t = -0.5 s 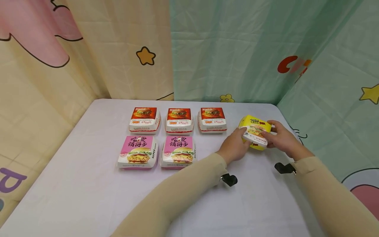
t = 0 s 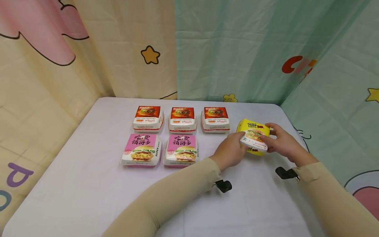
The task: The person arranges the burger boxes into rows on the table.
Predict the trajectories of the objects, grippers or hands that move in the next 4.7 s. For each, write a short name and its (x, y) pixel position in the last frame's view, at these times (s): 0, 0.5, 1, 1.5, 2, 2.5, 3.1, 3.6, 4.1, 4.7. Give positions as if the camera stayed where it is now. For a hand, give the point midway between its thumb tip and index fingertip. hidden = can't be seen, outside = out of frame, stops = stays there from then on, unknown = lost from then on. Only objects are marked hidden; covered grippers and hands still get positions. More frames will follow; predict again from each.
yellow burger box: (253, 136) (243, 142) (233, 144) (226, 146) (224, 146) stops
left hand: (247, 140) (237, 147) (228, 150) (223, 151) (221, 151) (220, 151) (217, 147) stops
right hand: (261, 131) (250, 136) (238, 138) (232, 139) (230, 138) (228, 137) stops

